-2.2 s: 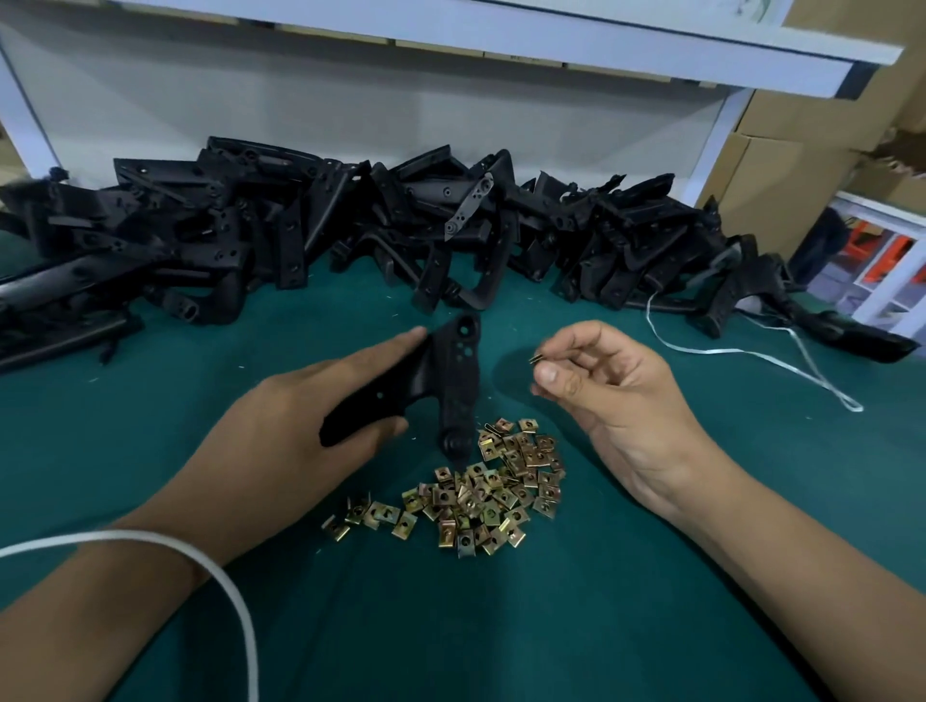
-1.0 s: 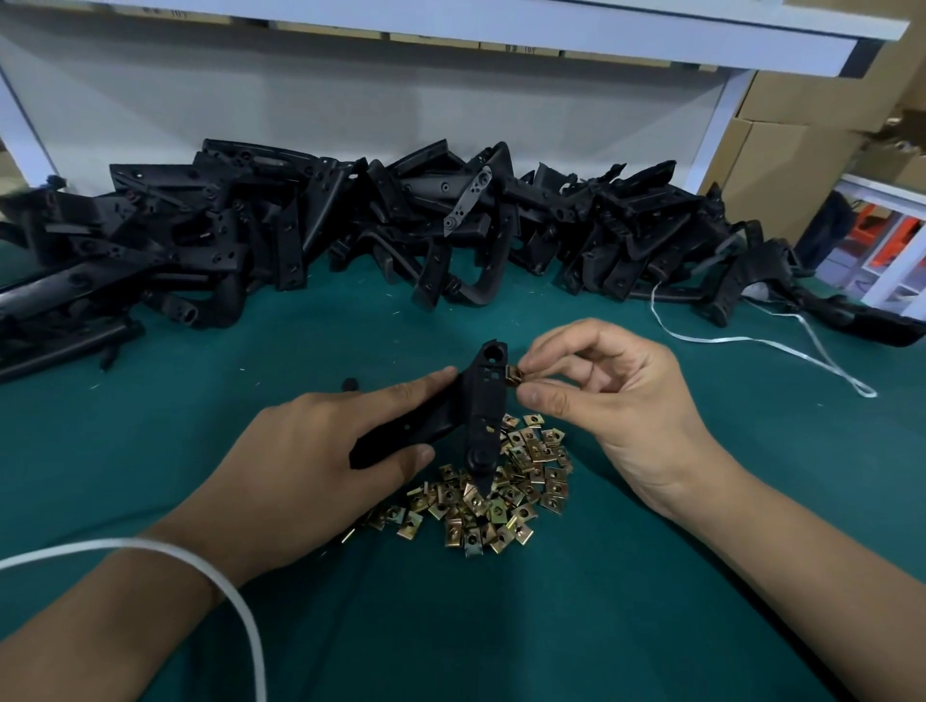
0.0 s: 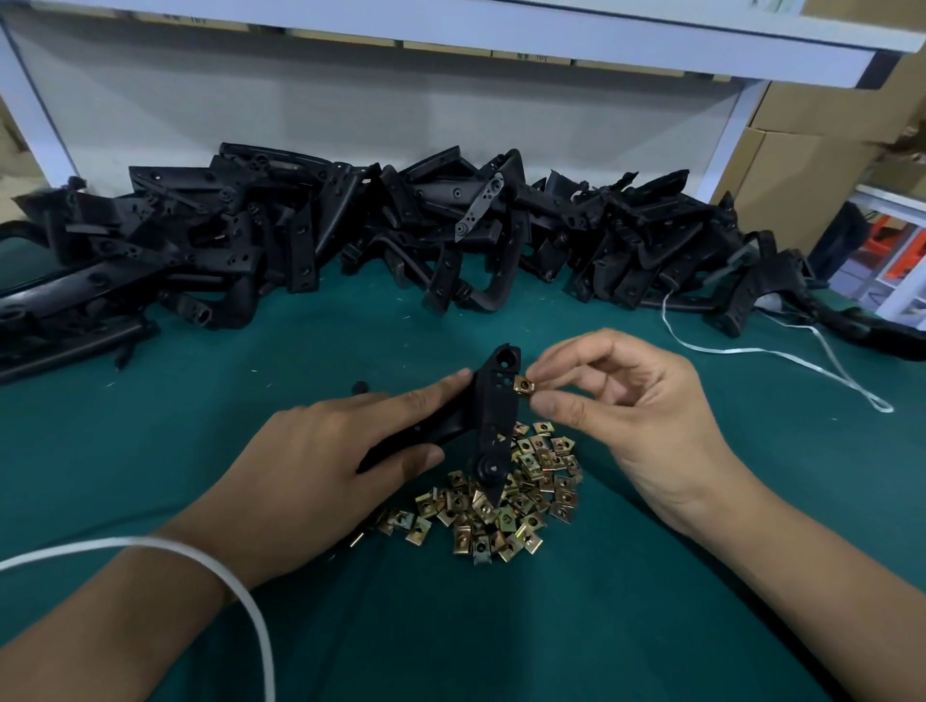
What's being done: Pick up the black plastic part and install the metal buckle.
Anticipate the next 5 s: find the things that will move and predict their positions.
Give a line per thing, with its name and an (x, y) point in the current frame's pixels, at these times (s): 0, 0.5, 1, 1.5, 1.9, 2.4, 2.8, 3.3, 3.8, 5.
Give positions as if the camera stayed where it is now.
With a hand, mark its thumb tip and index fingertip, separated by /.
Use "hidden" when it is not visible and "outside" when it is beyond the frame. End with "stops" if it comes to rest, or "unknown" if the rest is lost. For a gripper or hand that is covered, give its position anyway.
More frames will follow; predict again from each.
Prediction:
black plastic handle part: (472, 408) (482, 419) (443, 364) (442, 369) (438, 365) (439, 364) (440, 365) (441, 371) (436, 369) (436, 351)
brass metal buckle clip: (524, 386) (517, 397) (476, 340) (475, 344) (470, 336) (469, 335) (470, 338) (473, 343) (470, 336) (443, 281)
brass metal buckle clip: hidden hidden (542, 428) (547, 421) (554, 395) (571, 371) (575, 388) (570, 394) (550, 392) (476, 448)
left hand: (441, 457)/(469, 365) (442, 464)/(478, 380) (413, 430)/(427, 335) (411, 429)/(432, 339) (412, 426)/(427, 335) (412, 426)/(427, 336) (412, 427)/(427, 337) (413, 430)/(432, 337) (418, 436)/(426, 327) (468, 464)/(458, 448)
right hand: (537, 408)/(542, 377) (541, 416)/(553, 384) (558, 394)/(544, 398) (549, 427)/(552, 416) (562, 403)/(548, 382) (582, 370)/(553, 356) (569, 399)/(547, 364) (559, 415)/(543, 381) (555, 402)/(555, 383) (491, 468)/(487, 433)

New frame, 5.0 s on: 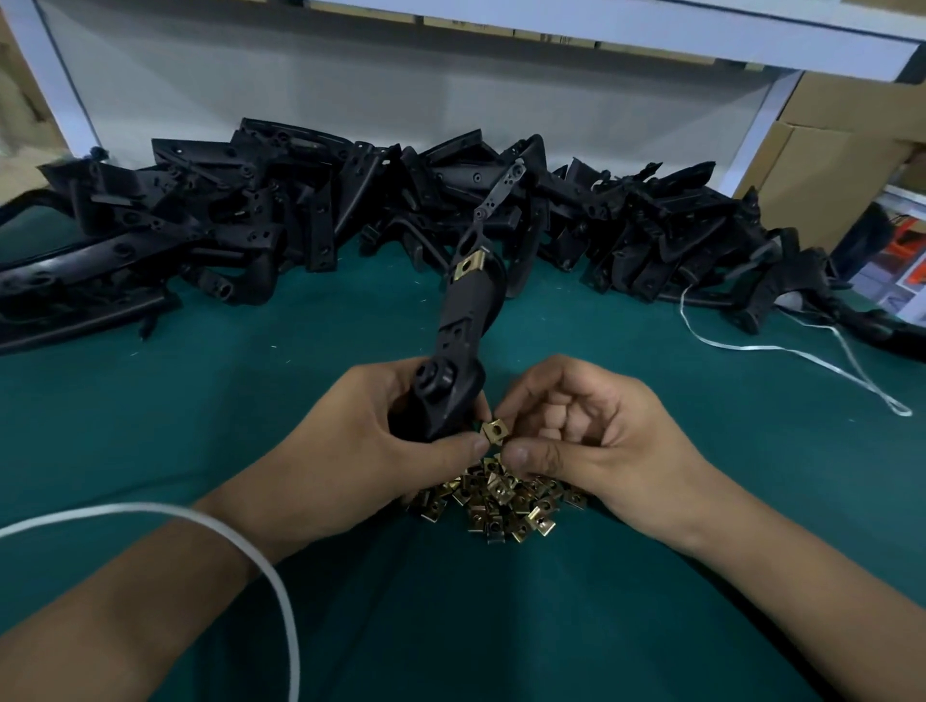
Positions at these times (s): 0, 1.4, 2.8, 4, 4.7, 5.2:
black plastic handle part: (460, 333) (468, 323) (400, 285) (471, 351) (477, 360) (498, 376)
brass metal buckle clip: (470, 263) (464, 260) (385, 229) (510, 325) (517, 337) (541, 357)
brass metal buckle clip: (495, 431) (489, 430) (551, 360) (525, 378) (524, 399) (521, 416)
left hand: (487, 445)/(478, 429) (478, 411)/(469, 436) (410, 370)/(411, 394) (448, 396)/(460, 306) (451, 402)/(466, 304) (463, 414)/(488, 313)
right hand: (509, 451)/(506, 417) (499, 429)/(494, 411) (560, 363)/(541, 353) (542, 380)/(519, 391) (534, 393)/(525, 413) (534, 410)/(532, 431)

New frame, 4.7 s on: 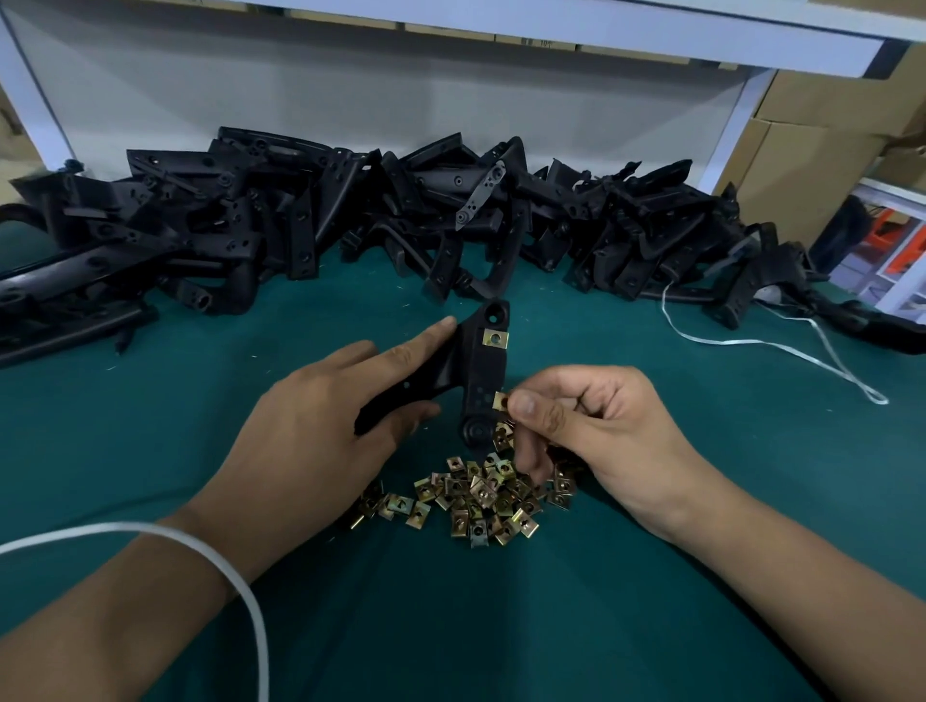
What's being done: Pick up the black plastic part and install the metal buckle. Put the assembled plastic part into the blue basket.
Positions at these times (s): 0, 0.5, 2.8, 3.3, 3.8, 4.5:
black plastic handle part: (456, 363) (476, 379) hidden hidden hidden hidden
black plastic handle part: hidden hidden hidden hidden (633, 274) (551, 332)
brass metal buckle clip: (495, 339) (518, 358) hidden hidden hidden hidden
left hand: (431, 407)/(443, 308) (442, 418)/(464, 316) unknown
right hand: (512, 395)/(503, 415) (511, 412)/(510, 433) unknown

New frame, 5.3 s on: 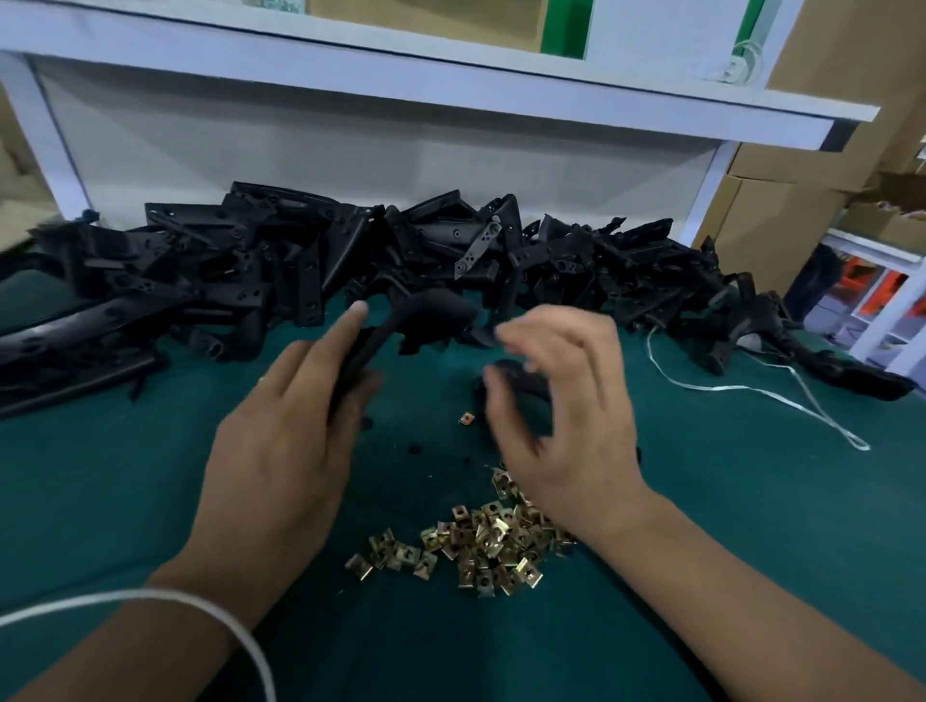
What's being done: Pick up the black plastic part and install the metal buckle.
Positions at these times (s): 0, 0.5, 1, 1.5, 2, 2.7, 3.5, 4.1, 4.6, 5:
black plastic handle part: (412, 316) (315, 308) (382, 377) (432, 406) (438, 406) (444, 414) (458, 434) (407, 368) (417, 380) (425, 384)
black plastic handle part: (518, 382) (514, 344) (521, 340) stops
brass metal buckle clip: (467, 418) (467, 418) (489, 431) (487, 375) (484, 380) (484, 394) (484, 413) (424, 337) (438, 354) (448, 359)
brass metal buckle clip: hidden hidden hidden hidden hidden hidden hidden (521, 466) (522, 433) (474, 412)
left hand: (363, 367)/(349, 297) (340, 367)/(301, 332) (378, 425)/(379, 344) (402, 458)/(428, 377) (400, 454)/(426, 371) (401, 460)/(433, 376) (416, 460)/(451, 391) (384, 424)/(393, 339) (388, 434)/(402, 351) (392, 435)/(407, 352)
right hand: (504, 361)/(499, 331) (549, 394)/(521, 351) (487, 420)/(484, 426) (503, 383)/(483, 370) (499, 390)/(483, 380) (496, 403)/(490, 396) (496, 412)/(481, 373) (531, 472)/(514, 454) (526, 442)/(529, 426) (488, 422)/(470, 398)

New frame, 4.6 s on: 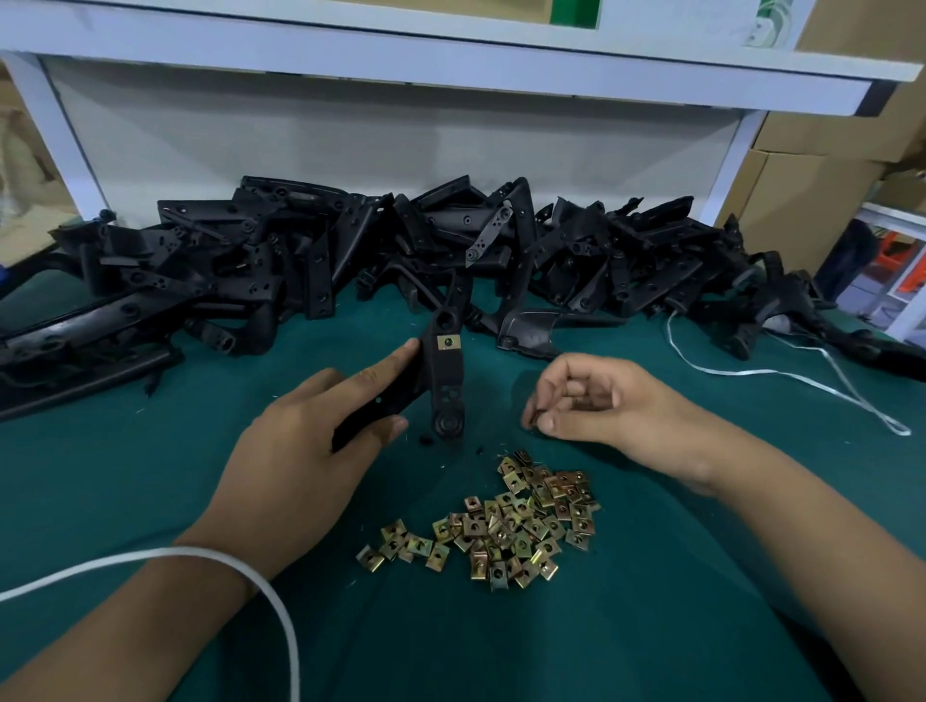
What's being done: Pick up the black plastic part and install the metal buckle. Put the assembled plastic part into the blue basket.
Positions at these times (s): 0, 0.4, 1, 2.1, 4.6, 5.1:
brass metal buckle clip: (535, 421) (485, 399) (483, 398) (473, 403) hidden hidden
right hand: (540, 430)/(542, 414) (499, 410)/(480, 386) (497, 400)/(487, 376) (490, 412)/(488, 372) unknown

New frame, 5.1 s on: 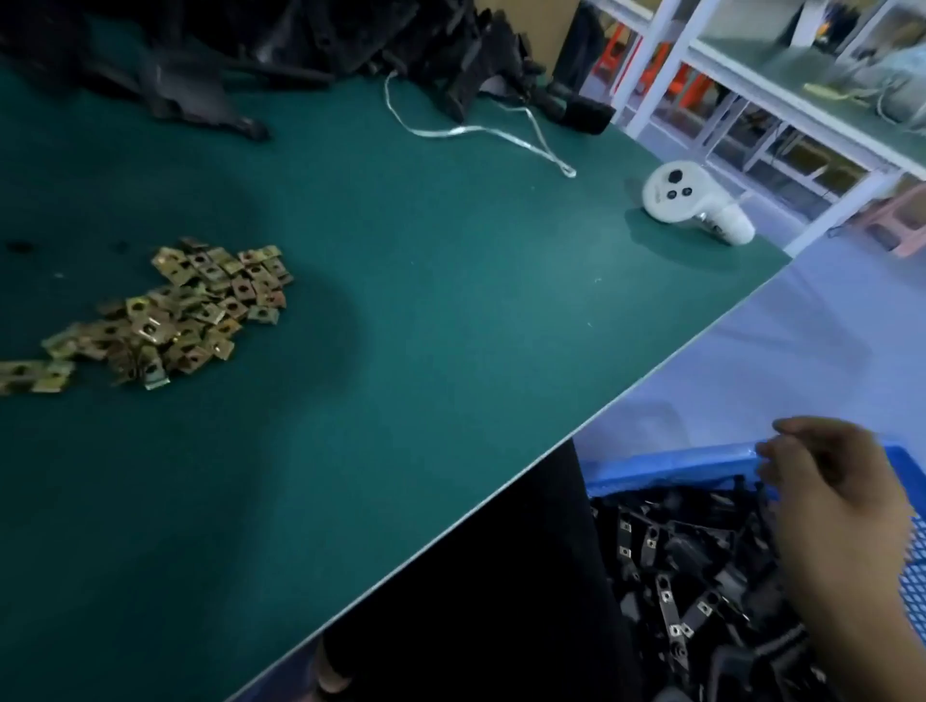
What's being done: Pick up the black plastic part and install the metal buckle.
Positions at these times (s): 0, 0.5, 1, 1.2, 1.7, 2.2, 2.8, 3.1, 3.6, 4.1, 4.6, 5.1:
black plastic handle part: (195, 90) (195, 90) (189, 100) outside outside outside outside outside outside outside (24, 167) (62, 180)
brass metal buckle clip: hidden hidden hidden hidden hidden (153, 251) (95, 177) (122, 146) (133, 88) (84, 98) (67, 119) (72, 114)

